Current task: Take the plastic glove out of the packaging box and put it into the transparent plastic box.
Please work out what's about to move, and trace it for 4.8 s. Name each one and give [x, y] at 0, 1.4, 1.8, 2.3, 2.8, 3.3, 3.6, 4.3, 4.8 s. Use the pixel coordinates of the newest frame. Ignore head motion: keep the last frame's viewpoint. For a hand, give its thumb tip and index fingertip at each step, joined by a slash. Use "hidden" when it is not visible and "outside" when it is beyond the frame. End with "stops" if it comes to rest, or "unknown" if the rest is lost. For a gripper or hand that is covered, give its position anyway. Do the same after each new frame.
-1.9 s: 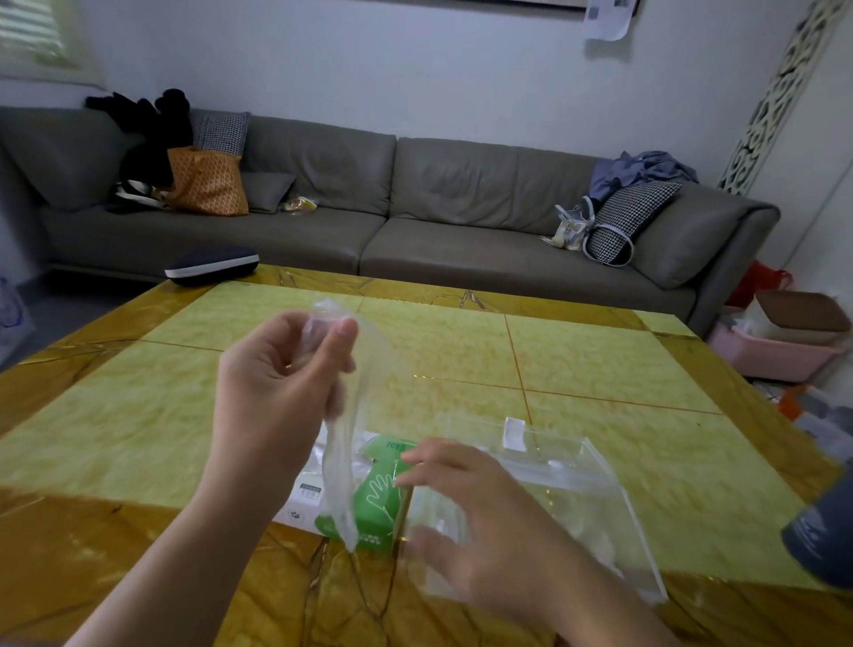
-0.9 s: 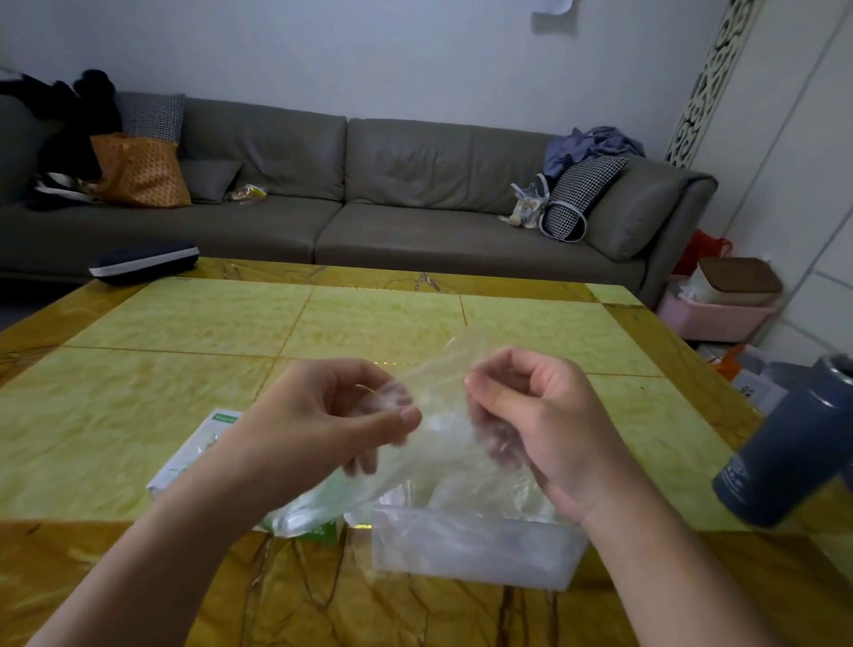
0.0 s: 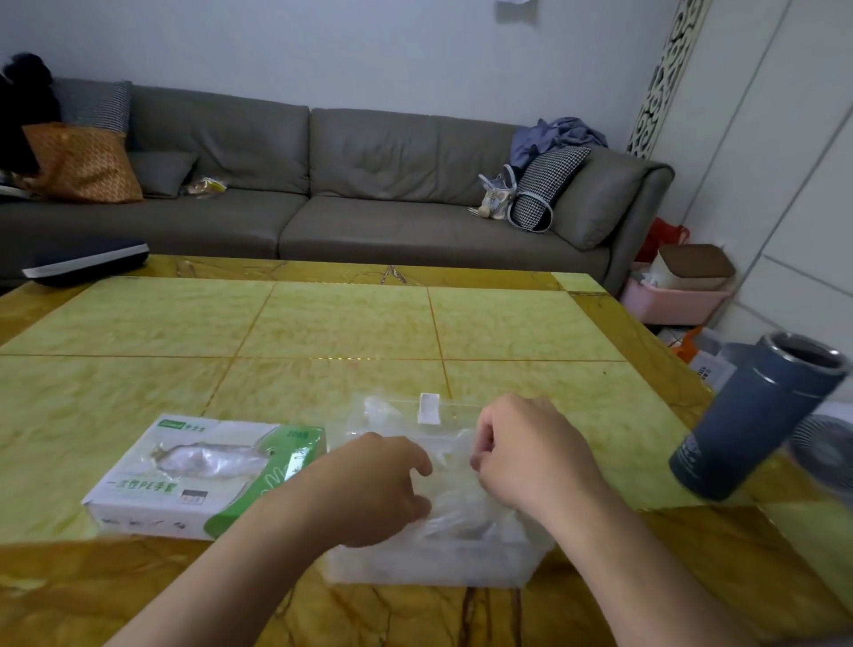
green and white glove packaging box: [209, 475] [209, 475] [209, 475] [209, 475] [209, 475] [209, 475] [193, 495] [202, 482] [197, 491]
clear plastic glove: [446, 487] [434, 532] [435, 543] hidden hidden hidden hidden hidden hidden
left hand: [432, 494]/[437, 461] [399, 544]/[428, 487] [408, 506]/[404, 505] [401, 457]/[393, 464] [234, 459]/[229, 456] [229, 441]/[227, 442] [228, 444]/[235, 449] [223, 416]/[220, 428] [235, 414]/[228, 424]
right hand: [489, 453]/[484, 457] [465, 546]/[463, 509] [465, 533]/[470, 512] [464, 472]/[454, 474] [436, 447]/[426, 451] [421, 443]/[410, 455] [409, 448]/[401, 460] [409, 453]/[392, 465] [261, 485]/[241, 465]

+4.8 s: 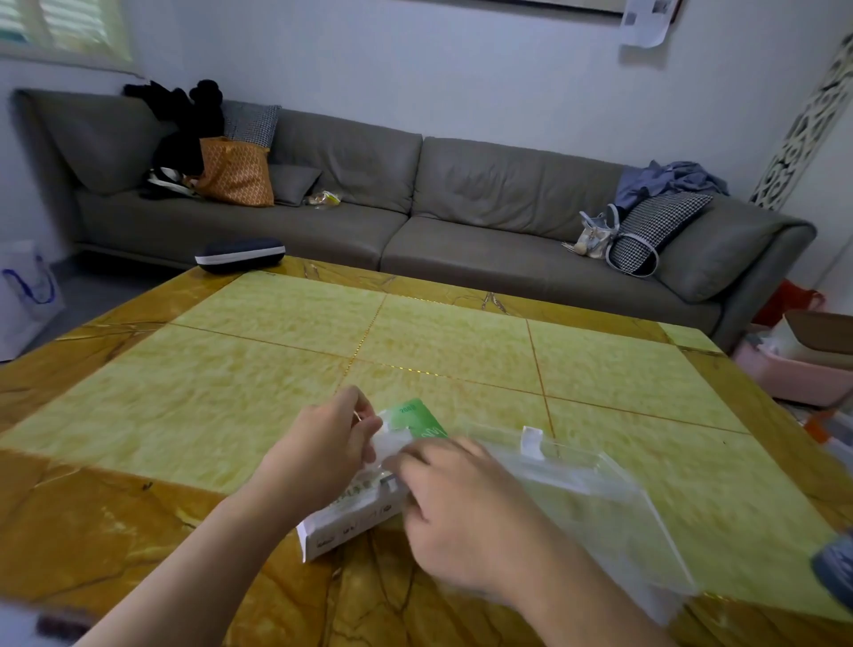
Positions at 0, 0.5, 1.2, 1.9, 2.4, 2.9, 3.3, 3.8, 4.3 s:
green and white glove packaging box: [371, 480] [367, 484] [365, 486] [334, 498] [336, 501] [342, 497] [353, 494] stops
clear plastic glove: [381, 443] [379, 446] [380, 423] [340, 443] [341, 462] [323, 403] [317, 395] [498, 387] [510, 476]
left hand: [380, 415]/[374, 423] [343, 447]/[362, 454] [368, 403]/[375, 406] [343, 404]/[331, 425] [351, 426]/[349, 451] [316, 339]/[312, 363] [329, 318]/[333, 346] [430, 348]/[420, 314] [480, 382]/[476, 403]
right hand: [409, 487]/[385, 463] [369, 538]/[348, 461] [358, 561]/[341, 475] [362, 557]/[336, 490] [408, 524]/[404, 496] [410, 529]/[411, 505] [433, 452]/[413, 442] [549, 376]/[523, 402] [541, 427]/[534, 438]

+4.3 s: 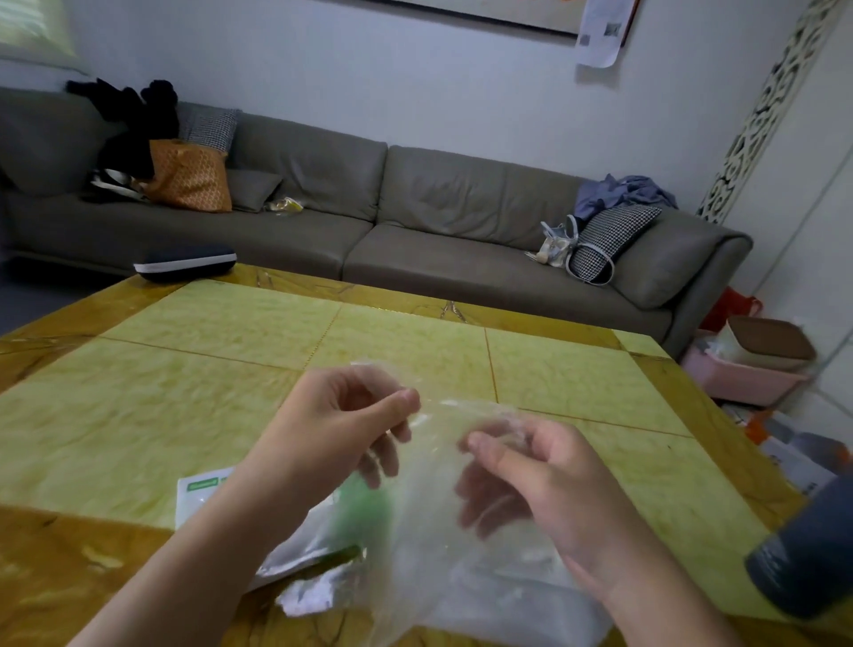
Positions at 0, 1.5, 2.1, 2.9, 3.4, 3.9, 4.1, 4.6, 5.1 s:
clear plastic glove: [426, 500] [521, 503] [507, 561] [518, 583] [504, 577] [503, 599] [500, 609] [504, 597] [505, 586]
left hand: [411, 398]/[408, 420] [474, 454]/[505, 470] [489, 526]/[508, 540] [475, 588]/[471, 557] [488, 581]/[477, 557] [479, 577]/[475, 572] [477, 544]/[489, 530] [473, 586]/[476, 562] [471, 580]/[468, 572]
right hand: [475, 443]/[469, 454] [584, 474]/[551, 475] [549, 534]/[518, 569] [583, 571]/[586, 596] [520, 563]/[527, 583] [529, 597]/[526, 569] [522, 596]/[517, 566] [546, 591]/[535, 572] [542, 579]/[533, 573]

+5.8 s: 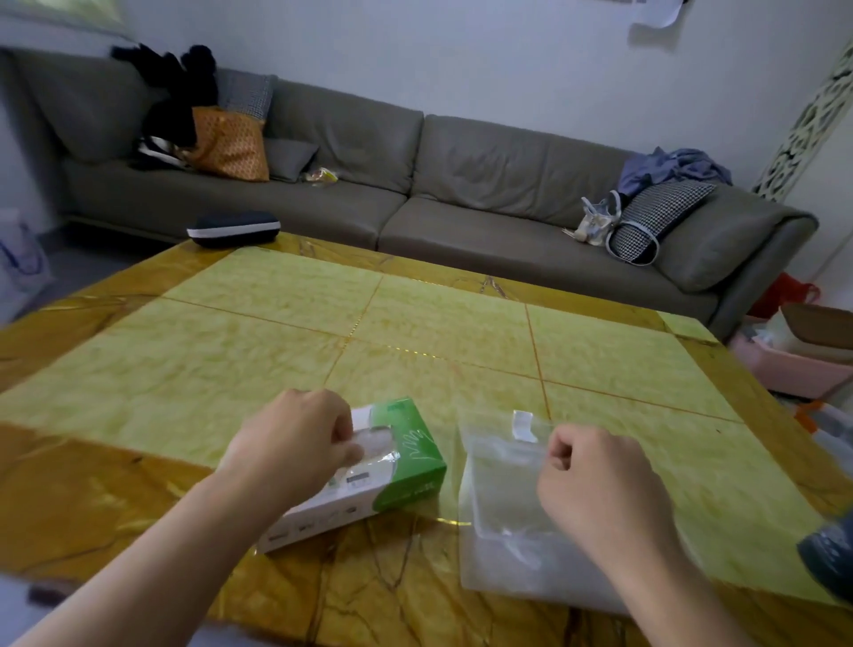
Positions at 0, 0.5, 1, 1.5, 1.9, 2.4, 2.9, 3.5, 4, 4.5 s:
green and white glove packaging box: [353, 474] [352, 469] [338, 464] [334, 466] [328, 475] [329, 472] [342, 470] [345, 469] [347, 471] [347, 478]
clear plastic glove: [367, 447] [365, 441] [357, 433] [344, 431] [327, 433] [332, 424] [357, 427] [361, 417] [361, 412] [357, 423]
left hand: [366, 443]/[347, 441] [338, 413]/[341, 432] [350, 413]/[356, 423] [329, 434]/[329, 407] [312, 454]/[338, 409] [328, 444]/[326, 418] [302, 439]/[320, 417] [305, 440]/[326, 416] [314, 441]/[331, 412] [325, 452]/[337, 415]
right hand: [573, 476]/[561, 483] [526, 444]/[503, 445] [390, 509]/[355, 457] [370, 440]/[371, 406] [329, 440]/[345, 434] [366, 435]/[363, 433] [403, 386]/[402, 397] [394, 371]/[388, 390] [342, 419]/[364, 404] [385, 421]/[370, 417]

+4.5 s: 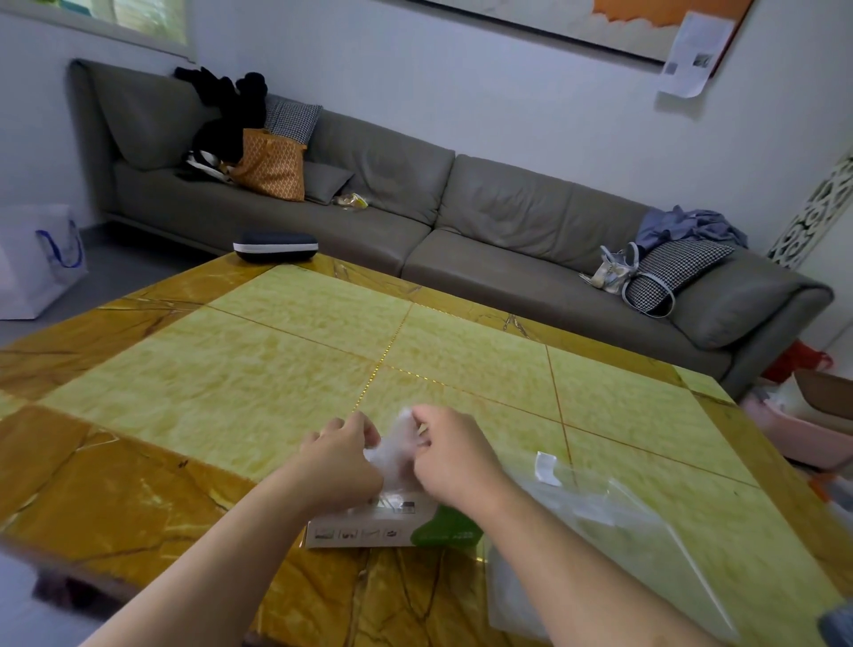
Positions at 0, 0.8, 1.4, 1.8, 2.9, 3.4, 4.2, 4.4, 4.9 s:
clear plastic glove: [397, 451] [456, 387] [480, 389] [566, 428] [632, 472] [637, 457] [619, 556] [606, 579] [591, 593]
left hand: [364, 476]/[377, 440] [372, 457]/[393, 444] [452, 381]/[454, 379] [511, 449]/[537, 434] [621, 457]/[549, 402] [615, 433]/[624, 426] [596, 473]/[639, 491] [581, 531]/[614, 556] [558, 579]/[567, 574]
right hand: [423, 452]/[410, 446] [486, 360]/[478, 364] [569, 392]/[557, 416] [620, 396]/[549, 401] [691, 458]/[709, 453] [704, 452]/[718, 451] [678, 554]/[652, 580] [685, 563]/[628, 564] [668, 596]/[653, 609]

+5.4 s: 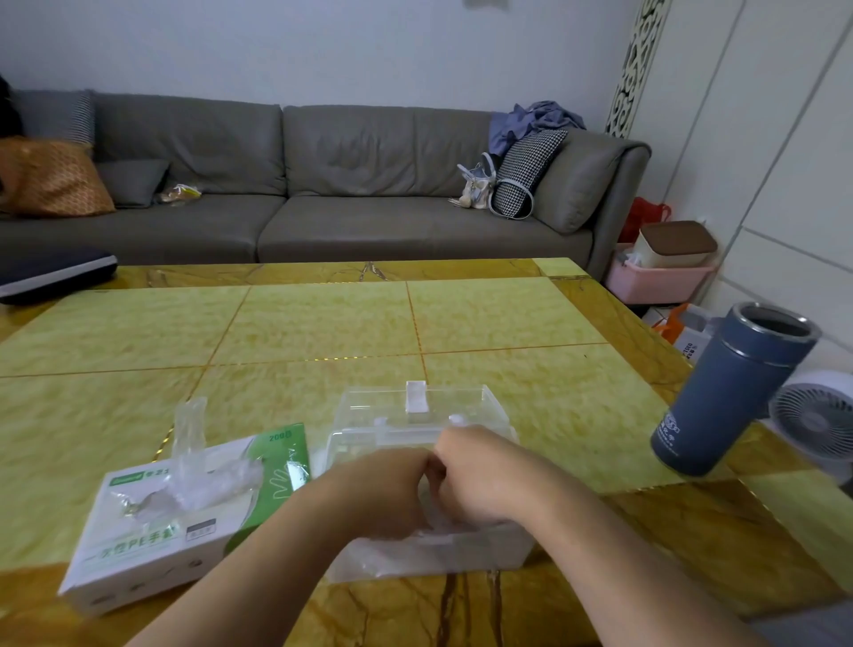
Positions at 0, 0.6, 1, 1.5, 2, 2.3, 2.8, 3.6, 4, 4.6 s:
green and white glove packaging box: [189, 514] [189, 514] [189, 514] [189, 514] [189, 514] [189, 514] [189, 514] [170, 523] [164, 539] [160, 548]
clear plastic glove: [435, 507] [429, 521] [427, 521] [434, 530] [435, 527] [433, 530] hidden hidden hidden hidden
clear plastic glove: [193, 474] [193, 474] [193, 474] [193, 474] [193, 474] [193, 474] [193, 474] [156, 469] [130, 487] [127, 493]
left hand: [420, 514]/[440, 493] [415, 524]/[403, 513] [397, 522]/[394, 512] [409, 522]/[399, 512] [405, 510]/[406, 505] [385, 471]/[388, 474] [189, 386]/[210, 384] [198, 445]/[176, 464] [192, 441]/[177, 431] [156, 538]/[157, 480]
right hand: [454, 481]/[454, 500] [433, 533]/[458, 533] [456, 524]/[455, 524] [460, 532]/[441, 458] [453, 515]/[434, 457] [469, 501]/[464, 496] [421, 438]/[399, 453] [291, 450]/[259, 428] [187, 482]/[171, 437] [160, 494]/[154, 496]

